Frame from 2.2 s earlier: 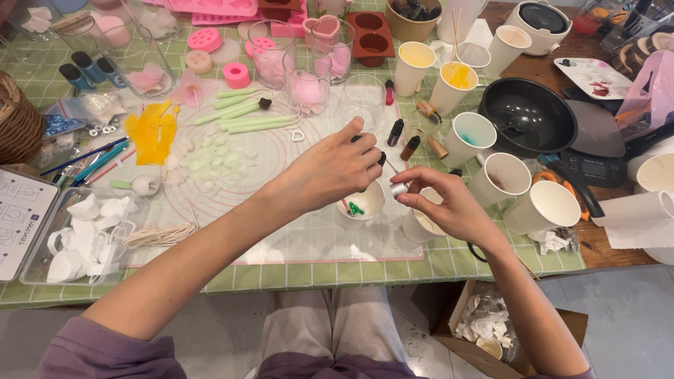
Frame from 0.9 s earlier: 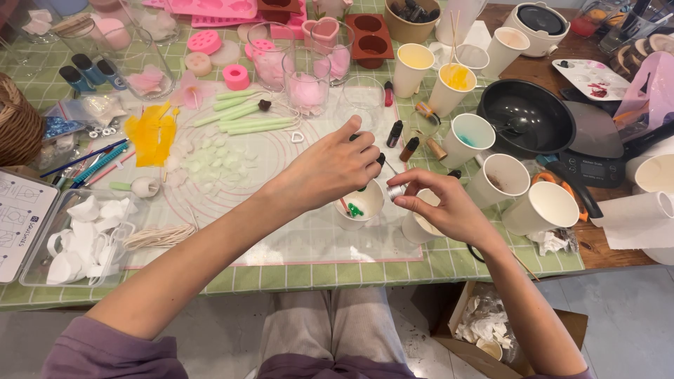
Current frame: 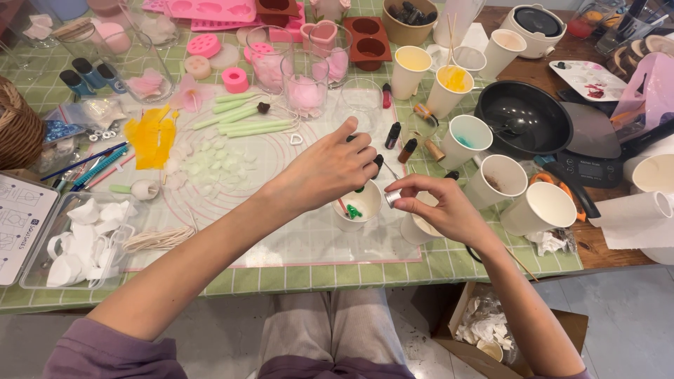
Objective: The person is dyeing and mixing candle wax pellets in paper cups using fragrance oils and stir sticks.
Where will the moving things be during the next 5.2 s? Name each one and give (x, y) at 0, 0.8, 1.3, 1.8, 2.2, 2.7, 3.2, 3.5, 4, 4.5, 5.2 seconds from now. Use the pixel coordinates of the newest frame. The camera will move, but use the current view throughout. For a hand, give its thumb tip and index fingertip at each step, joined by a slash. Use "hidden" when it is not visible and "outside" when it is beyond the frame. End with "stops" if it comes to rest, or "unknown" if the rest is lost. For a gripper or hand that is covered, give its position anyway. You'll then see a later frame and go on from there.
green glass fragrance bottle: (355, 162) (354, 164) (353, 164) (348, 166) (331, 172) (306, 212) (311, 212) (310, 205) (301, 206) (90, 134) (85, 161)
silver bottle cap: (393, 197) (390, 192) (389, 190) (386, 188) (377, 176) (337, 182) (340, 183) (333, 170) (323, 180) (72, 112) (64, 144)
left hand: (353, 170)/(354, 169) (353, 170)/(353, 169) (352, 169)/(352, 169) (345, 171)/(348, 171) (334, 198)/(331, 166) (305, 190)/(327, 209) (317, 208)/(330, 206) (310, 197)/(329, 202) (317, 211)/(326, 209) (112, 134)/(82, 124) (97, 164)/(56, 148)
right hand: (395, 208)/(388, 193) (393, 205)/(386, 182) (391, 204)/(386, 184) (389, 200)/(385, 179) (379, 190)/(377, 166) (358, 181)/(341, 159) (339, 173)/(358, 169) (389, 154)/(343, 125) (335, 186)/(326, 169) (338, 248)/(400, 193) (331, 227)/(342, 192)

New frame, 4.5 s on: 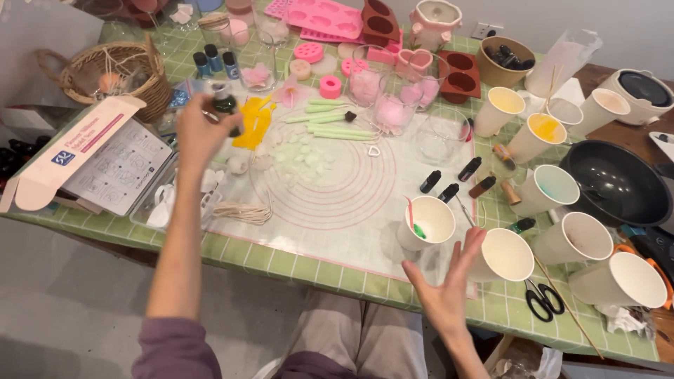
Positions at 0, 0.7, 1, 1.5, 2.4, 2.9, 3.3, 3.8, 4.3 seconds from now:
green glass fragrance bottle: (224, 112) (208, 132) (231, 150) (231, 150) (231, 150) (231, 150) (221, 143) (211, 136) (233, 135)
silver bottle cap: (220, 92) (200, 115) (235, 156) stops
pink stir stick: (411, 213) (411, 213) (411, 213) (418, 220) (419, 233) (417, 220) (411, 221) stops
left hand: (239, 115)/(220, 102) (215, 137)/(191, 117) (368, 237)/(367, 191) (407, 225)/(413, 223) (419, 227)/(420, 224) (420, 212)/(417, 209) (270, 153)/(260, 128) (216, 137)/(204, 118) (227, 126)/(230, 115)
right hand: (408, 263)/(484, 226) (399, 242)/(418, 212) (401, 242)/(421, 214) (400, 243)/(421, 212) (402, 245)/(417, 218) stops

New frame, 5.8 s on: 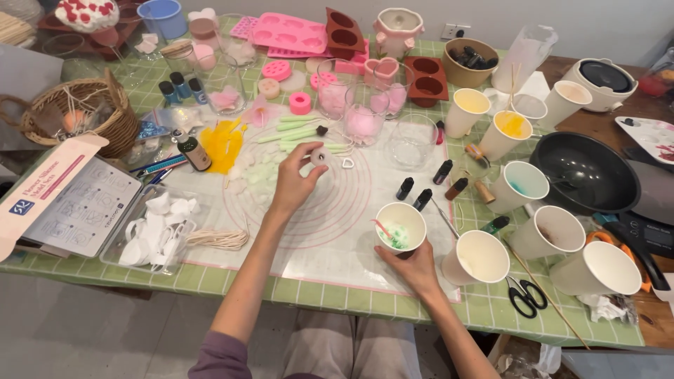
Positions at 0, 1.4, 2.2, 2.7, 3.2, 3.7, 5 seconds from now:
pink stir stick: (382, 227) (405, 248) (395, 225) (395, 221) (396, 222) (396, 221) hidden
white wax tulip with green stem: (319, 158) (321, 174) stops
left hand: (328, 167)/(322, 144) (410, 252)/(414, 244) (398, 230)/(395, 231) (399, 225)/(397, 224) (402, 224)/(400, 223) (399, 224)/(401, 224) (408, 224)/(403, 224)
right hand: (378, 249)/(392, 225) (383, 249)/(400, 216) stops

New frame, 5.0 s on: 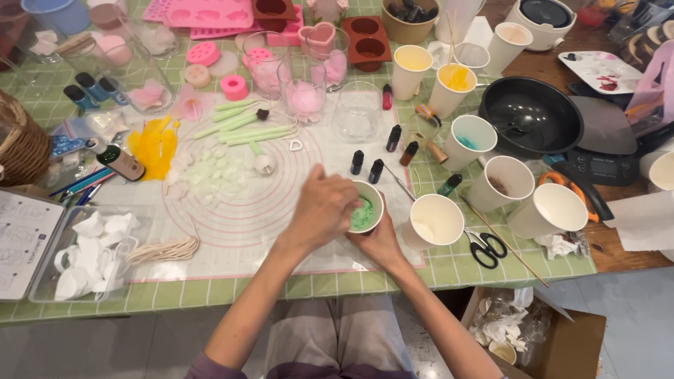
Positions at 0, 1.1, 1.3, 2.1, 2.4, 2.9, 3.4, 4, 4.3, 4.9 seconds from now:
pink stir stick: hidden hidden hidden hidden hidden (361, 210) (357, 207) (359, 204) (349, 202) (355, 209)

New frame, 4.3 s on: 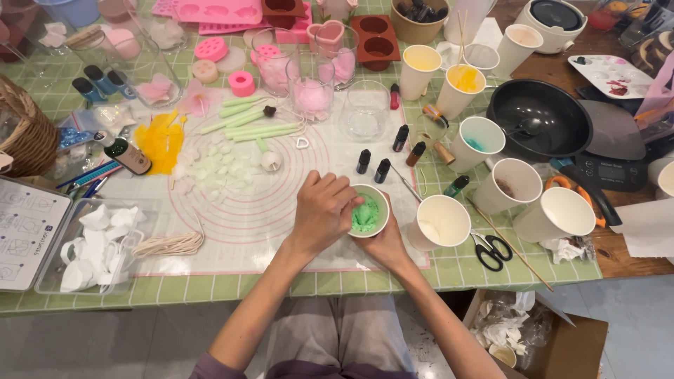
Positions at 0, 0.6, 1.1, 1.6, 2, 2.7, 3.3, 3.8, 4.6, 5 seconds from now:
pink stir stick: (356, 204) (362, 211) (352, 203) (357, 211) (359, 215) (360, 205) (354, 209) (348, 212) (363, 202) (369, 216)
left hand: (356, 203)/(355, 208) (364, 205)/(359, 206) (360, 201)/(351, 202) (360, 207)/(351, 209) (363, 211)/(356, 212) (358, 205)/(357, 207) (370, 215)/(363, 220) (354, 210)/(346, 209) (365, 205)/(361, 206) (369, 211)/(360, 213)

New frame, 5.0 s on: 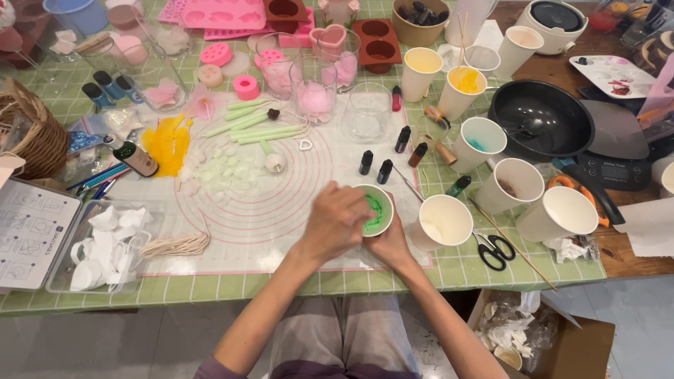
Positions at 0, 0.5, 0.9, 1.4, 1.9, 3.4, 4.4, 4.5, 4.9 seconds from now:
pink stir stick: (371, 216) (366, 203) (373, 213) (363, 202) (374, 203) (358, 201) (352, 204) (361, 216) (353, 208)
left hand: (371, 210)/(362, 212) (368, 204)/(360, 206) (372, 207)/(365, 210) (366, 202)/(361, 203) (375, 201)/(366, 203) (360, 201)/(355, 203) (356, 201)/(348, 204) (364, 213)/(355, 216) (357, 206)/(351, 207)

